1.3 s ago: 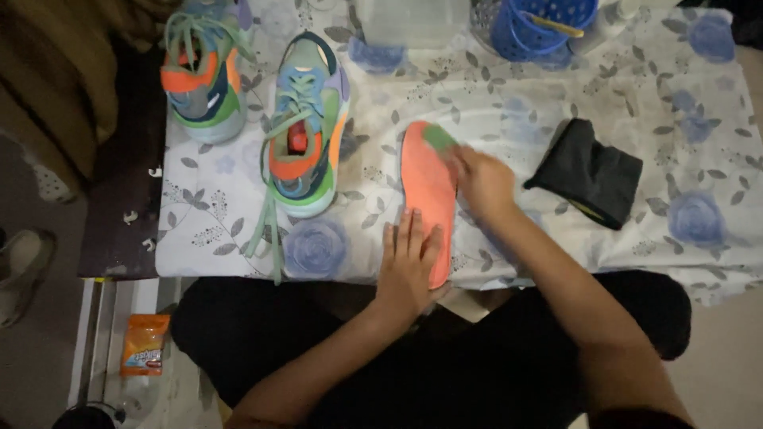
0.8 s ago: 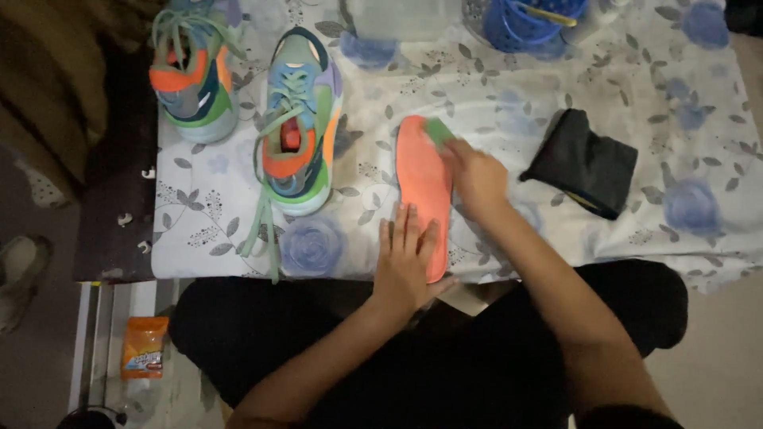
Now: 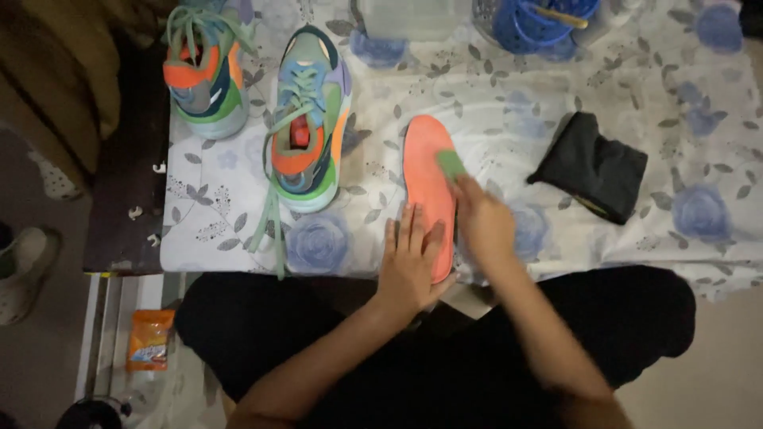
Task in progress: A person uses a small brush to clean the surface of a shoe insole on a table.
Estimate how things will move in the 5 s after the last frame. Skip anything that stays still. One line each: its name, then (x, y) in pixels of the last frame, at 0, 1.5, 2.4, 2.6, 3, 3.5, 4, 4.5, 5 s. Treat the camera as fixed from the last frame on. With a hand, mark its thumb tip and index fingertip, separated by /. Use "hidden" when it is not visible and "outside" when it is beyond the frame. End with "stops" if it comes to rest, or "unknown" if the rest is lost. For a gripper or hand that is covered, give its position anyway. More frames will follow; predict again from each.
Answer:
small green brush: (452, 167) (419, 165) (422, 125) (430, 194) (428, 142) (437, 136) (445, 132) (439, 134) (417, 126)
right hand: (454, 189)/(458, 180) (428, 187)/(428, 177) (428, 146)/(430, 138) (438, 214)/(441, 209) (437, 166)/(436, 158) (436, 159)/(441, 149) (446, 151)/(450, 143) (443, 153)/(446, 147) (423, 149)/(425, 141)

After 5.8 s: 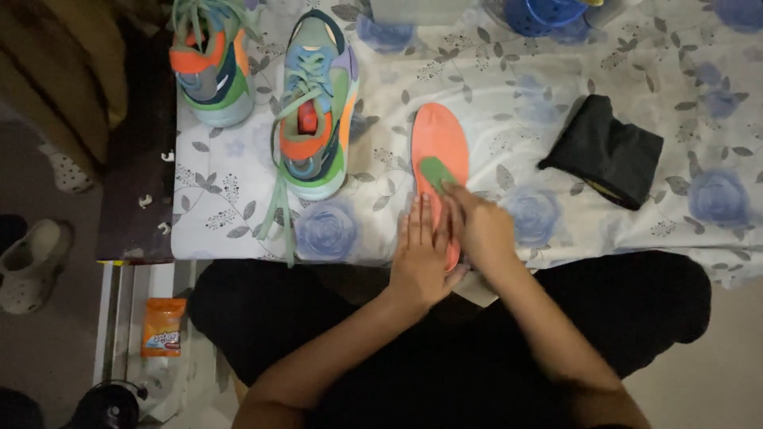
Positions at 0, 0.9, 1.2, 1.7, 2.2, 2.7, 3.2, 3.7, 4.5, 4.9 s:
small green brush: (438, 175) (423, 134) (430, 172) (433, 194) (443, 196) (462, 188) (469, 172) (464, 158) (460, 160) (474, 170)
left hand: (471, 266)/(446, 210) (465, 262)/(445, 214) (464, 265)/(444, 222) stops
right hand: (445, 202)/(444, 190) (438, 162)/(435, 151) (446, 193)/(442, 180) (447, 221)/(445, 209) (456, 221)/(453, 209) (469, 216)/(470, 201) (474, 207)/(473, 188) (465, 192)/(463, 168) (463, 189)/(461, 173) (479, 202)/(477, 183)

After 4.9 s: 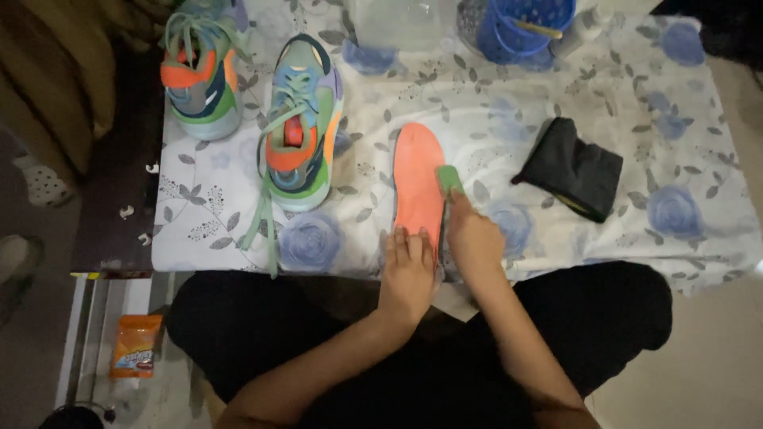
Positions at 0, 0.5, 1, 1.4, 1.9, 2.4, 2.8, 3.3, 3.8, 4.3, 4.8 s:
small green brush: (449, 182) (424, 182) (421, 175) (414, 119) (412, 128) (407, 157) (408, 202) (422, 200) (433, 174) (431, 156) (432, 138)
right hand: (455, 213)/(453, 195) (425, 223)/(427, 191) (426, 214)/(423, 181) (415, 143)/(414, 127) (418, 158)/(411, 137) (416, 187)/(412, 162) (423, 229)/(420, 216) (433, 229)/(430, 212) (431, 208)/(434, 180) (430, 184)/(432, 165) (431, 163)/(435, 144)

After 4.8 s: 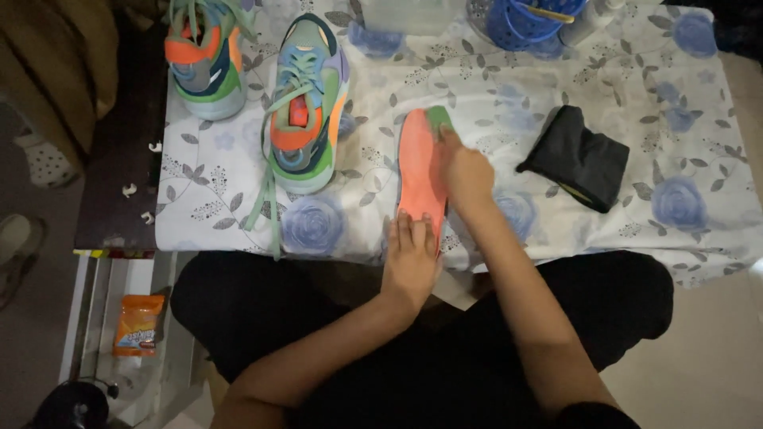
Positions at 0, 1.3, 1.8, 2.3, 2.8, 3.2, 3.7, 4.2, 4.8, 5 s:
small green brush: (440, 122) (419, 174) (414, 147) (416, 123) (423, 117) (436, 175) (451, 191) (447, 192) (446, 191) (433, 127)
left hand: (441, 255)/(426, 219) (431, 252)/(425, 218) (423, 244)/(426, 218) (422, 242)/(426, 219) (422, 242)/(428, 218) (422, 243)/(427, 216) (423, 243)/(427, 219) (423, 246)/(427, 220) (424, 253)/(425, 219) (417, 243)/(423, 218)
right hand: (439, 147)/(443, 128) (433, 199)/(434, 188) (425, 173)/(424, 160) (422, 148)/(424, 137) (427, 139)/(427, 128) (442, 200)/(442, 190) (454, 219)/(455, 207) (451, 219)/(452, 206) (451, 221)/(450, 206) (436, 148)/(439, 137)

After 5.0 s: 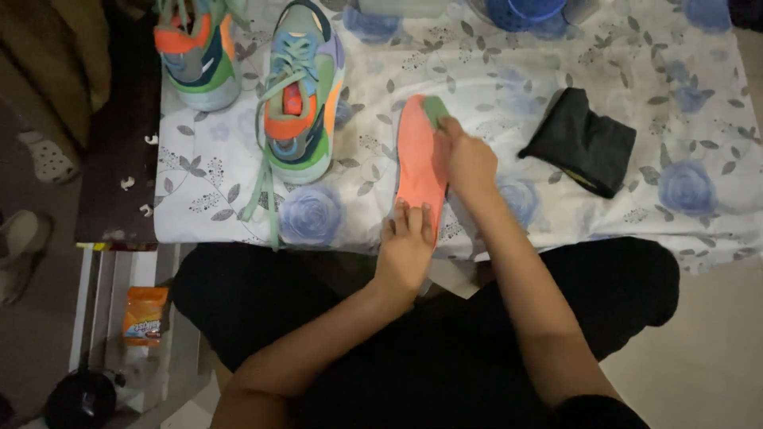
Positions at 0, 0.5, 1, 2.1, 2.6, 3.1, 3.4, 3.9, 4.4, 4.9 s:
small green brush: (435, 112) (431, 151) (427, 182) (434, 190) (442, 175) (443, 144) (441, 133) (448, 157) (435, 189) (420, 183)
left hand: (420, 232)/(425, 207) (420, 230)/(426, 213) (422, 231)/(428, 214) (418, 233)/(427, 214) (419, 236)/(427, 215) (417, 235)/(427, 212) (419, 236)/(426, 213) (418, 235)/(427, 213) (435, 236)/(426, 215) (422, 234)/(427, 214)
right hand: (438, 135)/(441, 123) (443, 177)/(444, 162) (444, 206)/(443, 195) (446, 218)/(447, 206) (445, 202)/(448, 190) (442, 168)/(447, 159) (438, 154)/(445, 145) (448, 177)/(452, 169) (446, 219)/(442, 201) (435, 211)/(436, 194)

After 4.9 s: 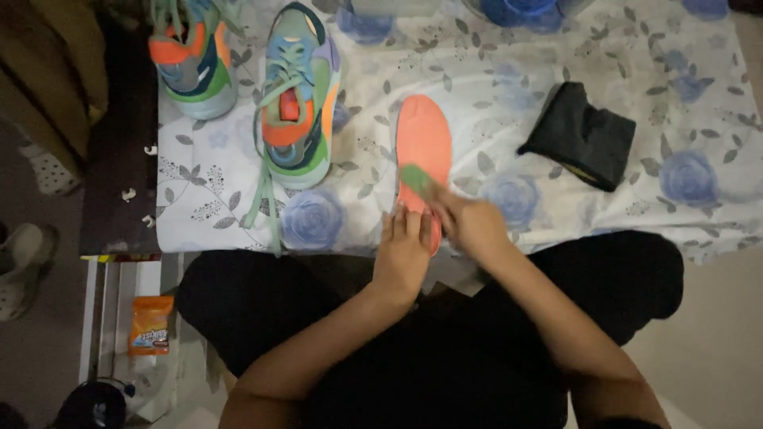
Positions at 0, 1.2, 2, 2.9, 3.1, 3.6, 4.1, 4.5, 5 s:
small green brush: (418, 181) (421, 199) (421, 138) (445, 155) (446, 186) (442, 121) (434, 160) (417, 114) outside
orange shoe insole: (423, 174) (422, 177) (418, 176) (425, 176) (426, 177) (422, 151) stops
left hand: (422, 232)/(427, 213) (424, 242)/(425, 220) (422, 236)/(429, 211) (420, 239)/(432, 212) (425, 238)/(435, 212) (437, 232)/(434, 192) (435, 232)/(435, 196) (434, 228)/(435, 193) (431, 219)/(435, 191)
right hand: (435, 209)/(434, 192) (436, 226)/(436, 221) (420, 165)/(420, 144) (441, 181)/(442, 165) (452, 214)/(451, 197) (448, 147)/(446, 133) (444, 187)/(439, 169) (425, 141)/(424, 124) outside

